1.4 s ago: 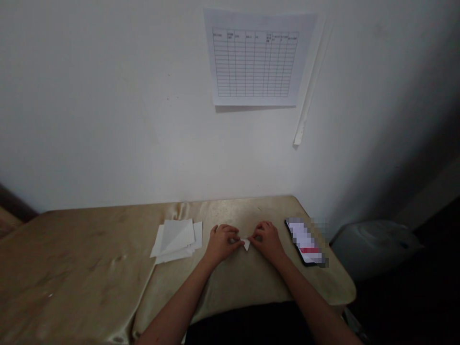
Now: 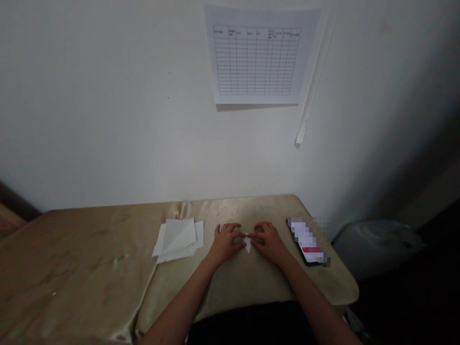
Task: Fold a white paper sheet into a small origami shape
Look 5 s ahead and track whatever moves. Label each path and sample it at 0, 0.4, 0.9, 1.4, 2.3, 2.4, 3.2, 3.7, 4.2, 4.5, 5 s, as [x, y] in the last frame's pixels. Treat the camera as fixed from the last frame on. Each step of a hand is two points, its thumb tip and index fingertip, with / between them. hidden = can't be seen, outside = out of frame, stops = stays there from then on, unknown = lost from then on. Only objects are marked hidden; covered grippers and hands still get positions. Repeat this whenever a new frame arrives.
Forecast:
right hand: [253, 241]/[247, 236] [252, 241]/[248, 237] [253, 242]/[248, 237] [254, 240]/[252, 239] [254, 246]/[249, 243] [254, 247]/[249, 243] [253, 247]/[250, 245] [252, 247]/[249, 243] [249, 252]/[249, 242] [251, 245]/[249, 242] [251, 240]/[249, 241]

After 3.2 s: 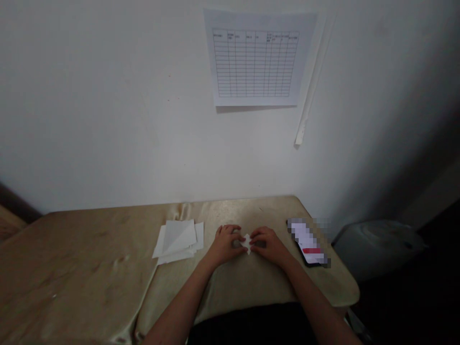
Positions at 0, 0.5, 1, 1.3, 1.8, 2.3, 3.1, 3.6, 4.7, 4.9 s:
left hand: [245, 251]/[245, 242] [244, 245]/[243, 244] [244, 242]/[245, 241] [244, 240]/[244, 240] [245, 244]/[246, 238] [245, 242]/[245, 242] stops
right hand: [253, 248]/[250, 246] [252, 248]/[250, 245] [249, 253]/[249, 243] [251, 246]/[249, 243] [251, 242]/[250, 243] [252, 241]/[250, 240] [252, 239]/[251, 238] stops

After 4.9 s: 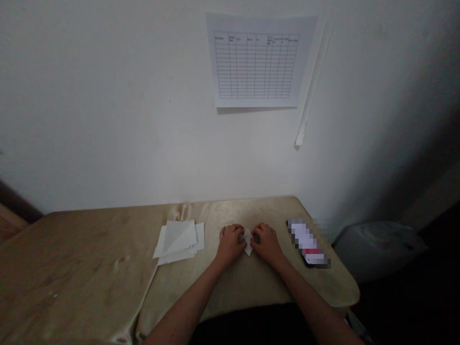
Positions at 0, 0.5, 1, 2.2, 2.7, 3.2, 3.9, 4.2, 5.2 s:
left hand: [243, 241]/[246, 236] [243, 241]/[246, 236] [243, 243]/[246, 235] [248, 256]/[246, 237] [247, 258]/[246, 237] [247, 258]/[246, 236] [247, 252]/[245, 238] [247, 245]/[244, 242] [247, 240]/[247, 239]

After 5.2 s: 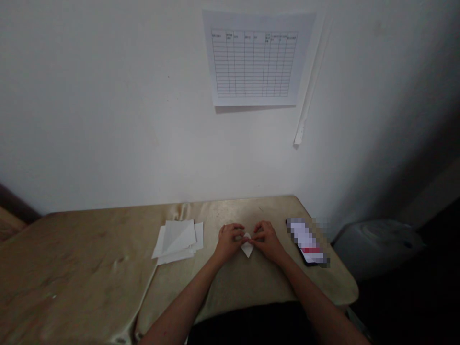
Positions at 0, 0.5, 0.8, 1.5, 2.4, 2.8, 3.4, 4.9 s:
left hand: [247, 239]/[246, 238] [245, 236]/[246, 234] [247, 239]/[247, 237] [245, 234]/[246, 234] [243, 241]/[245, 238] [244, 242]/[245, 239] [244, 243]/[242, 241] [243, 248]/[243, 241]

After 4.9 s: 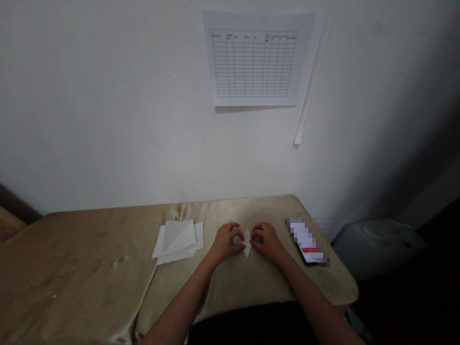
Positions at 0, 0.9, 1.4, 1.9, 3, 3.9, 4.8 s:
left hand: [243, 248]/[243, 241] [242, 247]/[243, 240] [245, 252]/[243, 240] [241, 241]/[241, 237] [239, 238]/[245, 232] [243, 243]/[247, 233] [234, 234]/[235, 234]
right hand: [252, 241]/[252, 239] [253, 243]/[252, 240] [251, 251]/[251, 240] [250, 252]/[251, 238] [251, 243]/[251, 240] stops

